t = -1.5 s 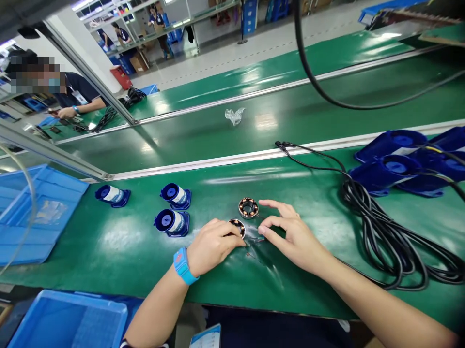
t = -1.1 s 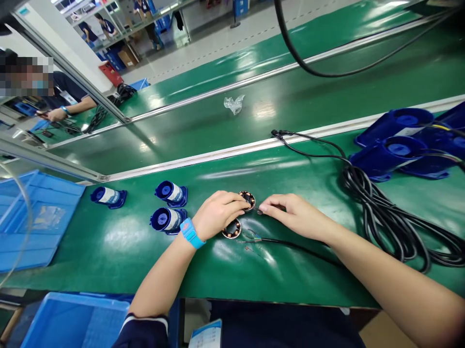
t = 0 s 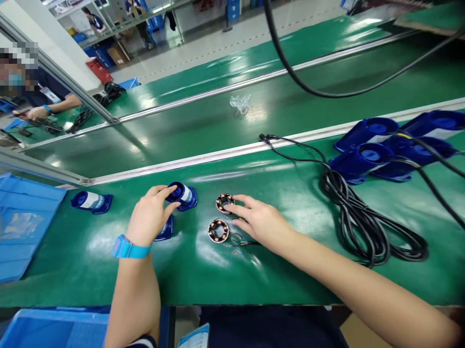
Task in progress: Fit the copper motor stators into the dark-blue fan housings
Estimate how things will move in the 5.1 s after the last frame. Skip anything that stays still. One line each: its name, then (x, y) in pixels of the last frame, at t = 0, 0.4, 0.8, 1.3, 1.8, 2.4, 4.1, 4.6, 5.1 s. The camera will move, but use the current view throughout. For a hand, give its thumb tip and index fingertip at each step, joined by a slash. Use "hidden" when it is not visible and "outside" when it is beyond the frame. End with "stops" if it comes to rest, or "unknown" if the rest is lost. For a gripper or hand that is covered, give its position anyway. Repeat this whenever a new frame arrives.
copper stator with black cable: (225, 203) (240, 190) (232, 196) (243, 193) (230, 182) (228, 184) (228, 184) (224, 184) (220, 184)
copper stator with black cable: (218, 230) (218, 230) (218, 230) (218, 230) (218, 230) (218, 231) (222, 222) (220, 218) (219, 215)
dark-blue fan housing: (182, 196) (215, 195) (231, 205) (242, 200) (230, 189) (229, 191) (229, 191) (225, 191) (222, 192)
dark-blue fan housing: (165, 229) (165, 229) (165, 229) (165, 229) (165, 229) (163, 232) (223, 227) (221, 224) (219, 220)
left hand: (178, 200)/(176, 186) (201, 199)/(208, 175) (218, 203)/(220, 169) (233, 205)/(228, 193) (225, 194)/(222, 184) (165, 242)/(157, 216) (234, 248)/(219, 204) (245, 243)/(232, 220) (232, 240)/(198, 190)
right hand: (235, 219)/(226, 208) (247, 202)/(239, 195) (241, 206)/(232, 183) (269, 193)/(260, 187) (252, 187)/(251, 181) (225, 237)/(220, 222) (240, 192)/(240, 182) unknown

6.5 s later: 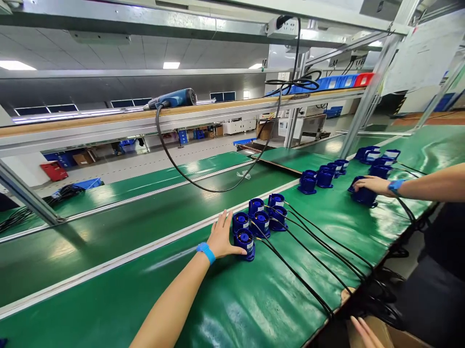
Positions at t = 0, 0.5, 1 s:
copper stator with black cable: (245, 237) (246, 238) (235, 235)
dark-blue fan housing: (246, 245) (247, 245) (235, 241)
left hand: (247, 256)/(232, 212) (251, 251)/(250, 219) (243, 245)/(247, 217)
right hand: (323, 342)/(350, 306) (354, 345)/(346, 333) (310, 342)/(332, 319)

